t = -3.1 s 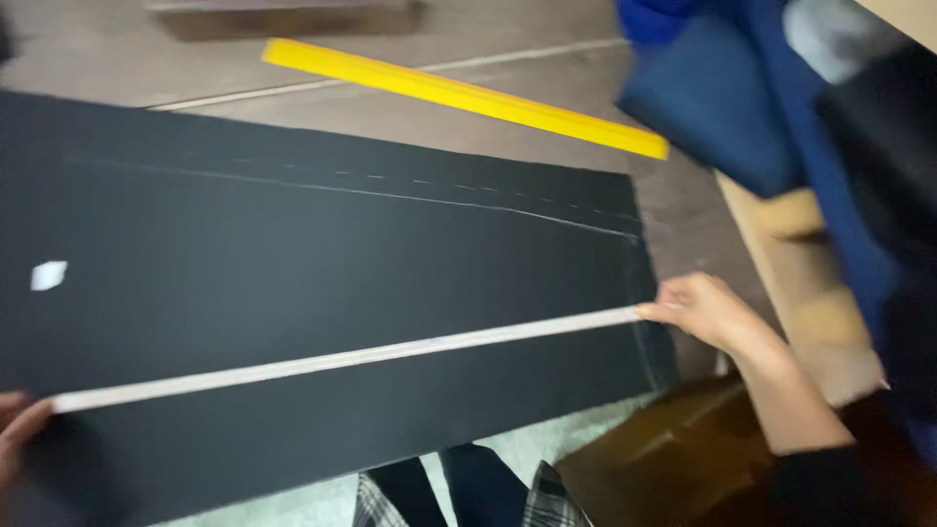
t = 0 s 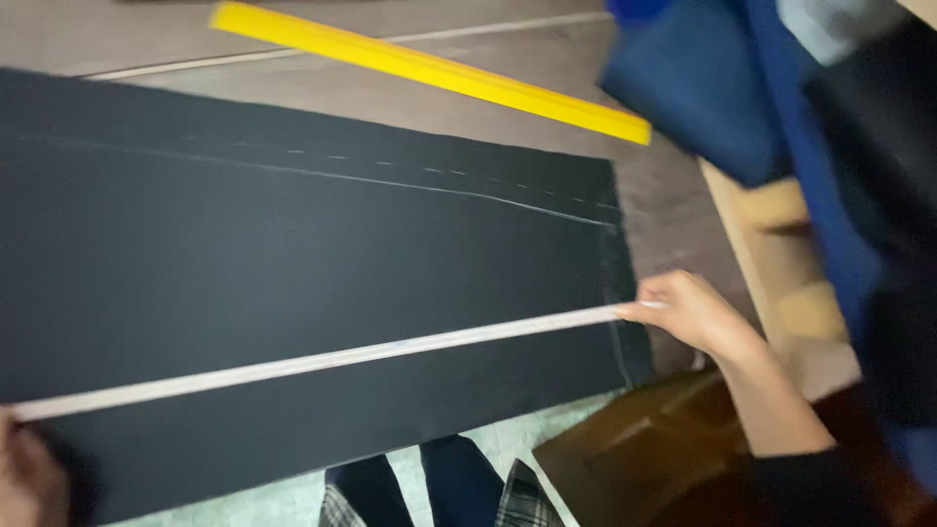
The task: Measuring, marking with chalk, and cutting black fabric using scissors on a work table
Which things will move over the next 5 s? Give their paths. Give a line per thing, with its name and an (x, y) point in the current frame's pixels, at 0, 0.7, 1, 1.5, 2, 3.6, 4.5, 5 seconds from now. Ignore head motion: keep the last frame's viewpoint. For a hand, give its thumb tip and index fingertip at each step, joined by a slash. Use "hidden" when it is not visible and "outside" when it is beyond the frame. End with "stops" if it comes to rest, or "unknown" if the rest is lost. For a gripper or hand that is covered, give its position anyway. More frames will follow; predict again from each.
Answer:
white and yellow measuring tape: (344, 357) (200, 401) (84, 434) (83, 427) (109, 418) (392, 397) (414, 397) (411, 399)
left hand: (25, 436)/(15, 409) (10, 457)/outside outside (47, 460)/(16, 426) (70, 458)/(62, 443) unknown
right hand: (616, 311)/(658, 320) (1, 304)/(25, 300) outside outside outside (636, 353)/(646, 352) (638, 355)/(653, 357) (637, 353)/(653, 356)

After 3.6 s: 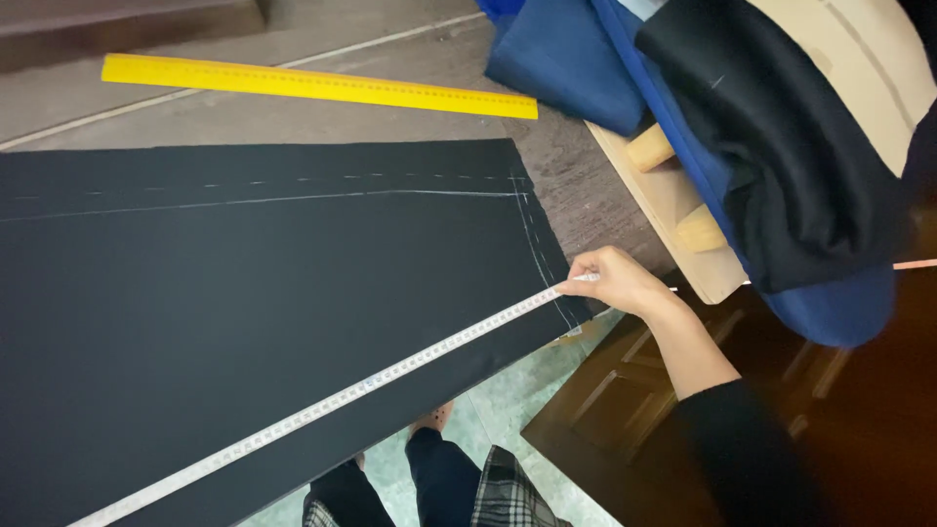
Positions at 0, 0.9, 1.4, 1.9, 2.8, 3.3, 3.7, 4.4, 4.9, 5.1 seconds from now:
white and yellow measuring tape: (351, 392) (370, 382) (368, 386) (314, 412) (317, 409) (322, 408) (323, 407) (210, 448) outside outside
right hand: (563, 293)/(571, 290) (563, 293)/(577, 293) (563, 292)/(577, 292) (558, 293)/(590, 291) (566, 289)/(598, 288) (557, 295)/(579, 293) (557, 295)/(580, 296) outside outside outside

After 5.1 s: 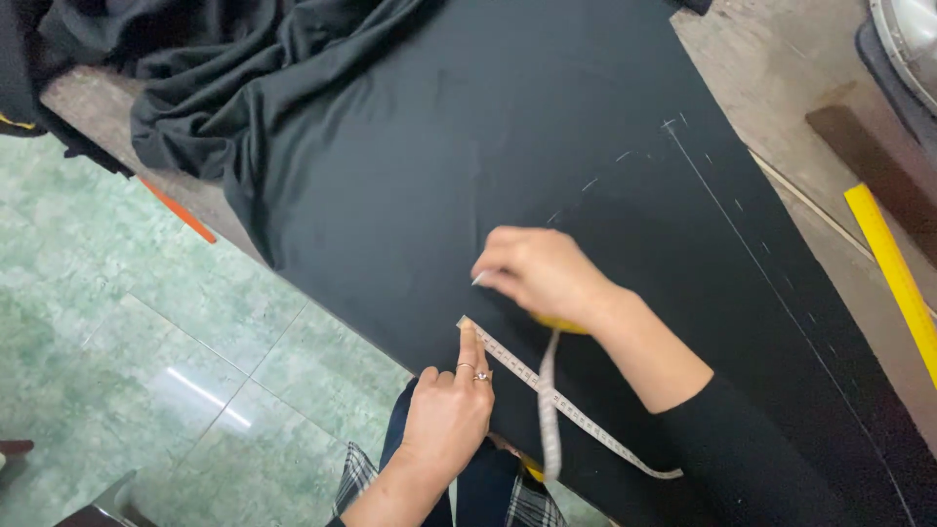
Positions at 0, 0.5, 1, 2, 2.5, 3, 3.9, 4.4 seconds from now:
white and yellow measuring tape: (548, 392) (527, 372) (545, 385) (674, 486) outside (661, 520) outside (614, 489)
white tailor's chalk: (479, 278) (504, 277) (527, 277) stops
left hand: (469, 380)/(474, 336) (462, 386)/(469, 390) (459, 376)/(477, 333) unknown
right hand: (483, 276)/(481, 277) (490, 308)/(480, 316) (559, 305)/(565, 286) outside outside outside outside outside

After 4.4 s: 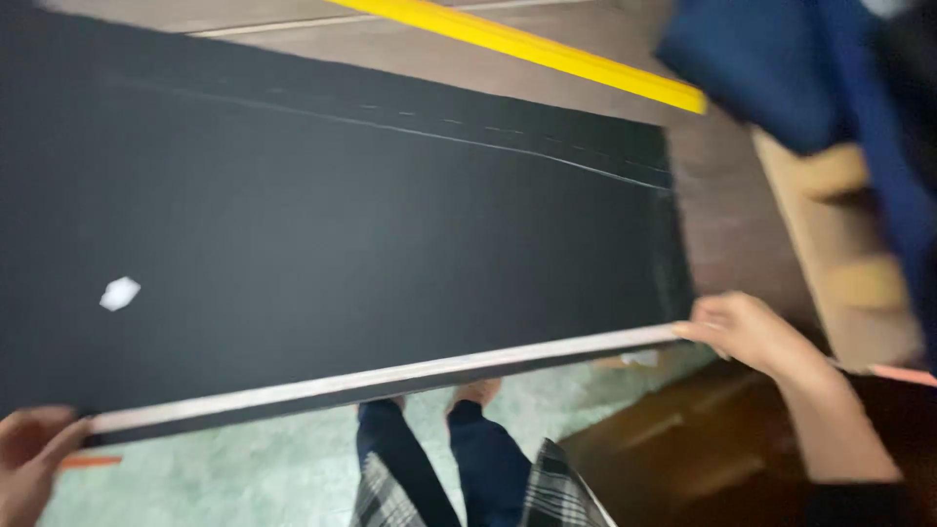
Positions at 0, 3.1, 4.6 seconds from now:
white and yellow measuring tape: (403, 372) (396, 378) (195, 442)
white tailor's chalk: (120, 293) (120, 293) (147, 314)
right hand: (674, 327)/(714, 343) (675, 333)/(717, 340) (132, 328)/(128, 323)

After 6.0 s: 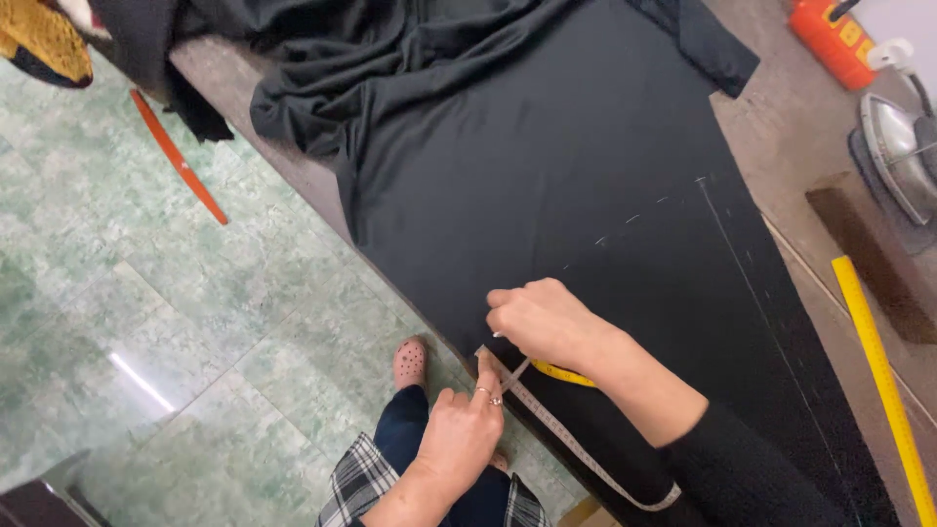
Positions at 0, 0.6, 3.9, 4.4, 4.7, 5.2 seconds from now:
white and yellow measuring tape: (564, 435) (734, 488) hidden outside outside outside
white tailor's chalk: (496, 334) (824, 441) hidden outside outside outside
long yellow ruler: (886, 381) (886, 381) (886, 381) (850, 419) (865, 424) (894, 435)
left hand: (478, 404)/(490, 370) (817, 512)/(857, 448) outside (819, 389)/(851, 388) unknown
right hand: (538, 325)/(526, 338) (907, 467)/(888, 467) unknown

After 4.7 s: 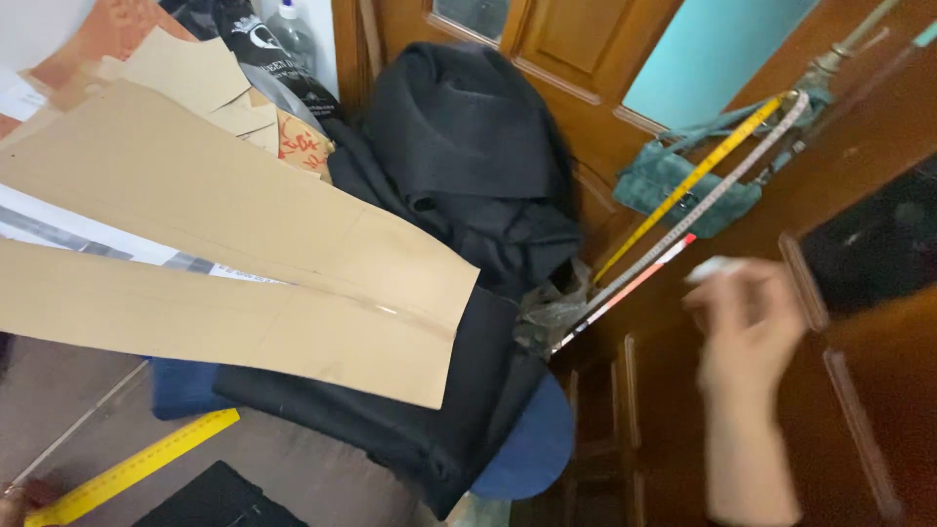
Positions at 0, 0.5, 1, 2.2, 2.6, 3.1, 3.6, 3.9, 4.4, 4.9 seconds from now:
white tailor's chalk: (712, 269) outside outside outside outside outside outside outside outside outside
long yellow ruler: (94, 493) (71, 501) hidden hidden hidden hidden hidden hidden hidden hidden
right hand: (721, 270)/(721, 277) outside outside outside outside outside outside outside outside outside

